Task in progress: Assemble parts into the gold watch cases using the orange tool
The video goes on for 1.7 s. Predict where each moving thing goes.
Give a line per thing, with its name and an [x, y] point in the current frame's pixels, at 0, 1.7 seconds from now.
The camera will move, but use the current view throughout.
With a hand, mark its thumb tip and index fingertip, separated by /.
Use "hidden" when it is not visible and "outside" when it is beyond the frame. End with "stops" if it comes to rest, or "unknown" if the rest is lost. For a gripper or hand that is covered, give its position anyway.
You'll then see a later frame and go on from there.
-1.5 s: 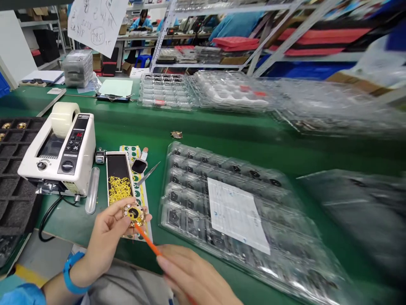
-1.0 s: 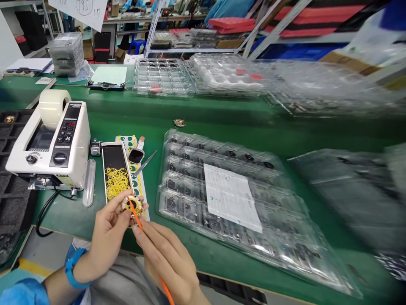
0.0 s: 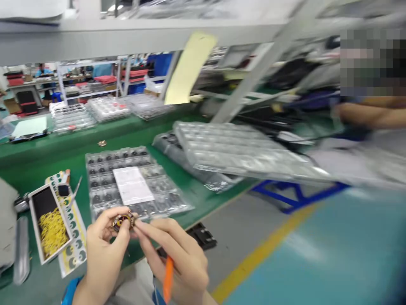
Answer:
orange stick tool: [169, 273] [106, 224]
gold watch case: [124, 222] [41, 255]
left hand: [131, 221]/[130, 214] [48, 260]/[36, 240]
right hand: [143, 228]/[134, 225] [82, 220]/[83, 229]

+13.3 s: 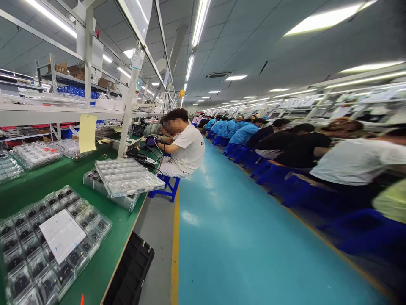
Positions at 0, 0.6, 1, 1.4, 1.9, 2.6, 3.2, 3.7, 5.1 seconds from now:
orange stick tool: hidden hidden [73, 294] outside outside outside outside outside outside
small dark watch module: hidden hidden [41, 304] outside outside hidden hidden hidden hidden

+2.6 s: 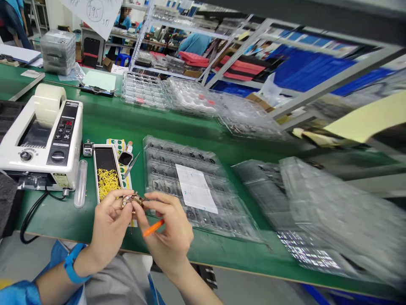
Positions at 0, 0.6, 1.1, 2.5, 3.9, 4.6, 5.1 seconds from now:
orange stick tool: [156, 226] [163, 225] [177, 247] [177, 251] [180, 261] [187, 250] [192, 244]
gold watch case: [132, 201] [133, 205] [144, 218] [144, 215] [147, 237] [160, 240] [170, 242]
left hand: [139, 201]/[134, 195] [134, 208]/[134, 210] [154, 219]/[148, 206] [146, 215]/[140, 213] [140, 238]/[156, 226] [52, 187]/[53, 197] [172, 242]/[160, 260]
right hand: [138, 201]/[139, 203] [146, 211]/[142, 211] [154, 216]/[149, 215] [155, 225]/[153, 218] [153, 244]/[140, 250] unknown

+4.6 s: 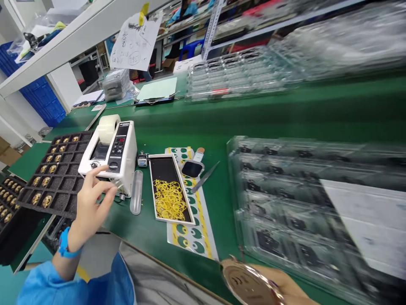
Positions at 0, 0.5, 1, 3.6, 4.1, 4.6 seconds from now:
orange stick tool: outside outside outside hidden hidden [212, 261]
gold watch case: [266, 285] [302, 303] outside hidden hidden hidden
gold watch case: hidden hidden hidden [56, 168] [55, 159] [141, 211]
left hand: [112, 187]/[112, 194] [261, 284]/[239, 301] [250, 287]/[226, 297] [60, 162]/[58, 161] [55, 154]/[55, 156] [140, 209]/[141, 195]

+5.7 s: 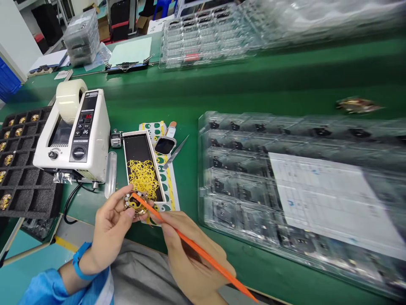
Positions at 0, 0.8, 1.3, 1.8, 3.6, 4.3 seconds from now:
orange stick tool: [190, 244] [241, 267] [180, 257] [179, 244] outside [231, 233]
gold watch case: [136, 204] [135, 214] [144, 216] [144, 212] [177, 203] [174, 221]
small dark watch module: hidden hidden hidden hidden [393, 173] [174, 222]
left hand: [136, 207]/[134, 185] [151, 215]/[141, 208] [146, 224]/[154, 207] [141, 224]/[151, 200] [177, 207]/[177, 186] [172, 234]/[179, 205]
right hand: [159, 222]/[157, 215] [246, 267]/[192, 248] [156, 220]/[150, 222] [153, 221]/[153, 235] outside/[394, 184] [181, 220]/[181, 232]

